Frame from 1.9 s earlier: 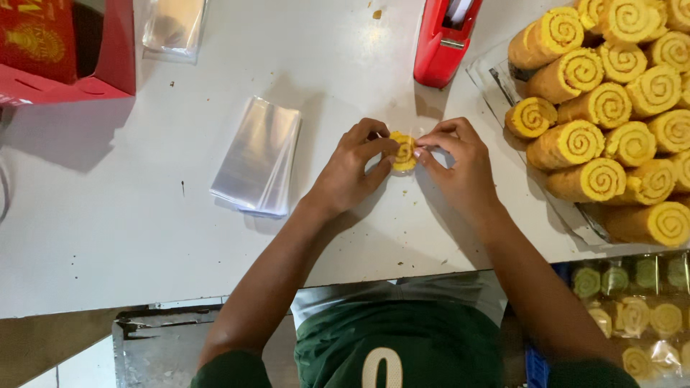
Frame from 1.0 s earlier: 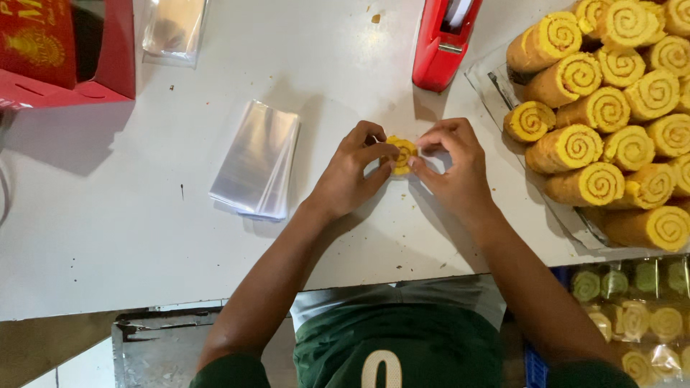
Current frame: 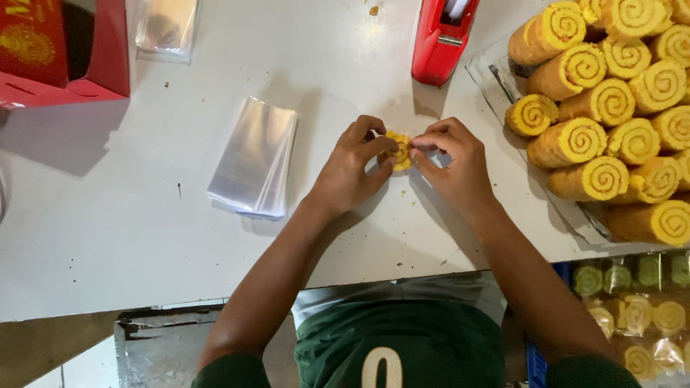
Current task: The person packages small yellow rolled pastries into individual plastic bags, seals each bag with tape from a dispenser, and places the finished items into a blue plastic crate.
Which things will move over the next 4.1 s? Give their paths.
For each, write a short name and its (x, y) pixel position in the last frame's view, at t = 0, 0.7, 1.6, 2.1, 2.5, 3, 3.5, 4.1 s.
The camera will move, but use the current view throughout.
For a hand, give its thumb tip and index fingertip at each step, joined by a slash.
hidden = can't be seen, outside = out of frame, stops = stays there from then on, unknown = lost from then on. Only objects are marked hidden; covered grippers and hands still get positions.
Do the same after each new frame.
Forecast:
right hand: (412, 151)/(412, 144) (474, 23)/(463, 45) (446, 52)/(449, 64) (443, 60)/(443, 70) (414, 113)/(413, 116) (410, 148)/(411, 136) (408, 149)/(421, 112) (405, 153)/(420, 116)

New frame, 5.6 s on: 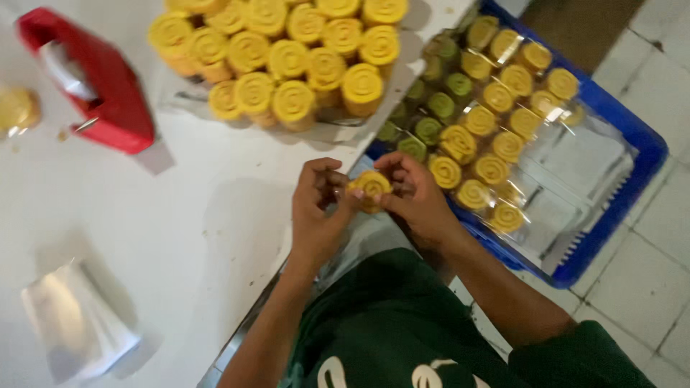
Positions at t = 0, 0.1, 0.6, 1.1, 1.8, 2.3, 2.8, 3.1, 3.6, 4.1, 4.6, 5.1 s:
yellow rolled pastry slice: (371, 191) (433, 186) (523, 199) (517, 203) hidden hidden hidden hidden hidden hidden hidden hidden
yellow rolled pastry slice: (225, 100) (225, 100) (225, 100) (225, 100) (225, 100) (225, 100) (211, 85) (224, 75) (182, 184) (169, 209) (162, 219) (159, 219)
clear plastic wrapper: (371, 191) (433, 186) (523, 199) (517, 203) hidden hidden hidden hidden hidden hidden hidden hidden
clear plastic wrapper: hidden hidden hidden hidden (74, 311) (141, 248) (202, 196) (202, 196) (202, 196) (202, 196) (194, 208) (196, 204)
left hand: (361, 189)/(337, 162) (429, 183)/(412, 158) (522, 194)/(528, 181) (512, 185)/(511, 178) (73, 339)/(40, 345) (97, 292)/(84, 277) (166, 227)/(128, 204) (161, 226)/(133, 204) (157, 227)/(129, 208) (155, 225)/(126, 209) (117, 231)/(108, 215) (169, 217)/(148, 203)
right hand: (371, 198)/(375, 165) (432, 194)/(439, 166) (504, 198)/(514, 185) (524, 173)/(542, 156) (143, 293)/(128, 269) (86, 224)/(101, 226) (203, 134)/(169, 110) (223, 104)/(205, 98) (190, 200)/(158, 176) (198, 223)/(161, 186) (214, 197)/(209, 157) (182, 225)/(165, 189)

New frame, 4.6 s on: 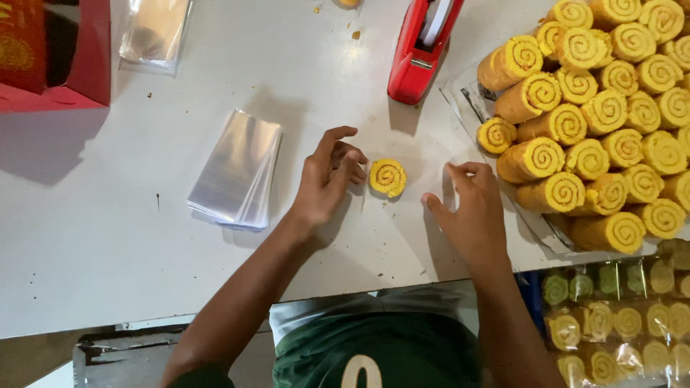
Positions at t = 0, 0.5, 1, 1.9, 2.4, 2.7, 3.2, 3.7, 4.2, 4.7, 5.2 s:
yellow rolled pastry slice: (387, 177) (386, 174) (374, 164) stops
clear plastic wrapper: (394, 181) (388, 176) (377, 164) stops
left hand: (354, 154)/(354, 134) (381, 174)/(385, 153) (358, 151)/(366, 137) (371, 173)/(375, 162) stops
right hand: (426, 194)/(449, 163) (394, 194)/(409, 158) (389, 179)/(382, 158) (390, 166)/(388, 154) (388, 162)/(388, 152) (389, 162)/(389, 151) (387, 163)/(388, 152) (394, 150)/(402, 135) (425, 50)/(423, 56) (420, 59)/(419, 73) (422, 64)/(424, 58)

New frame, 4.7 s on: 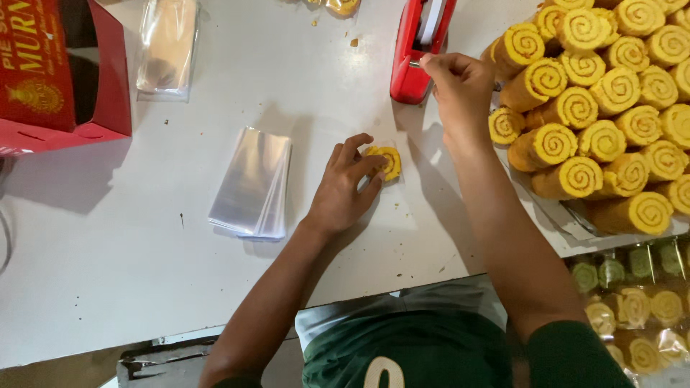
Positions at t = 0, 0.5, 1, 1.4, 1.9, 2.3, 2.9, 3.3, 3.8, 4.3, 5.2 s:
right hand: (422, 60)/(421, 73) (424, 64)/(425, 58) (431, 63)/(427, 63) (435, 57)/(433, 59) (424, 64)/(430, 58) (423, 74)/(464, 32) (409, 100)/(442, 63) (409, 133)/(419, 113) (401, 162)/(404, 126) (396, 160)/(403, 133) (397, 158)/(399, 129)

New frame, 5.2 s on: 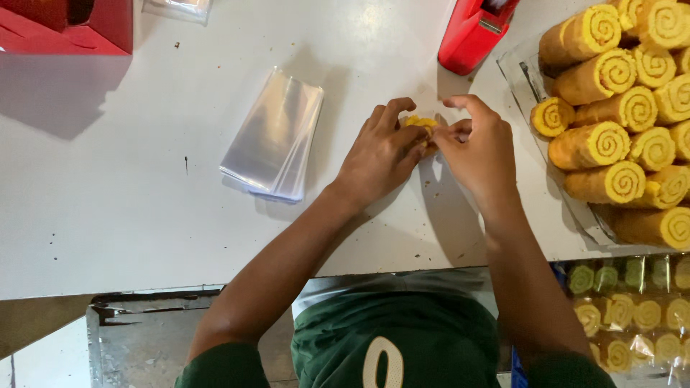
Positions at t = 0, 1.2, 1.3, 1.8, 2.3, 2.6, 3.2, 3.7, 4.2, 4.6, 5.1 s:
yellow rolled pastry slice: (420, 131) (419, 133) (419, 133) (419, 135) (430, 138) (493, 201) outside outside outside hidden hidden
clear plastic wrapper: (420, 134) (419, 135) (419, 136) (420, 136) (432, 138) (492, 203) outside outside outside hidden hidden
clear plastic wrapper: hidden hidden hidden hidden hidden hidden hidden hidden hidden (264, 112) (373, 133)
left hand: (421, 148)/(421, 137) (422, 149)/(426, 135) (421, 150)/(425, 134) (421, 149)/(425, 137) (418, 150)/(428, 116) (469, 198)/(465, 162) outside/(645, 381) (621, 376)/(644, 381) (506, 233)/(517, 224) (271, 142)/(251, 123) (356, 143)/(357, 135)
right hand: (438, 133)/(446, 101) (431, 135)/(446, 108) (431, 136)/(445, 110) (435, 131)/(443, 116) (417, 161)/(435, 130) (470, 204)/(498, 173) outside/(622, 385) (589, 379)/(606, 378) (571, 276)/(589, 254) (368, 182)/(366, 149) (426, 103)/(401, 104)

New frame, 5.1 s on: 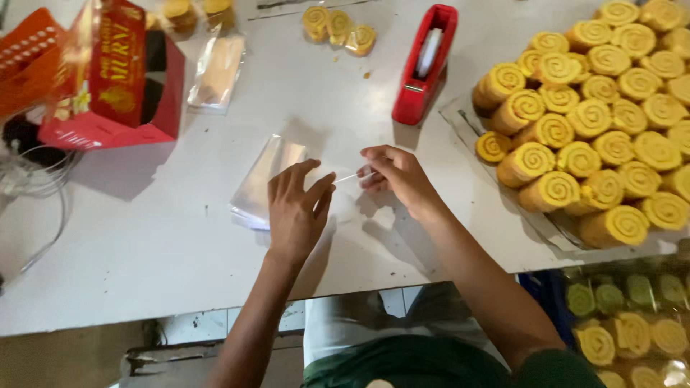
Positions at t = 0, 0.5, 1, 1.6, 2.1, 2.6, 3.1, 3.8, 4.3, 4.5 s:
yellow rolled pastry slice: (534, 160) (534, 160) (534, 161) (535, 160) (414, 183) (414, 184) (413, 180) (417, 178) (415, 180) (408, 174)
clear plastic wrapper: (347, 179) (408, 171) (418, 187) (418, 187) (418, 187) (419, 189) (415, 183) (420, 183) (419, 186) (413, 178)
left hand: (329, 185)/(328, 179) (394, 178)/(390, 160) (396, 182)/(400, 170) (392, 176)/(392, 162) (378, 178)/(382, 159) (391, 178)/(396, 159) (410, 183)/(406, 157) (408, 185)/(408, 182) (406, 190)/(405, 189) (405, 184)/(404, 181)
right hand: (375, 150)/(365, 155) (430, 170)/(425, 160) (520, 172)/(560, 138) (517, 180)/(549, 134) (400, 201)/(421, 165) (442, 200)/(453, 181) (416, 195)/(433, 154) (434, 199)/(424, 179) (415, 207)/(425, 199) (415, 194)/(424, 181)

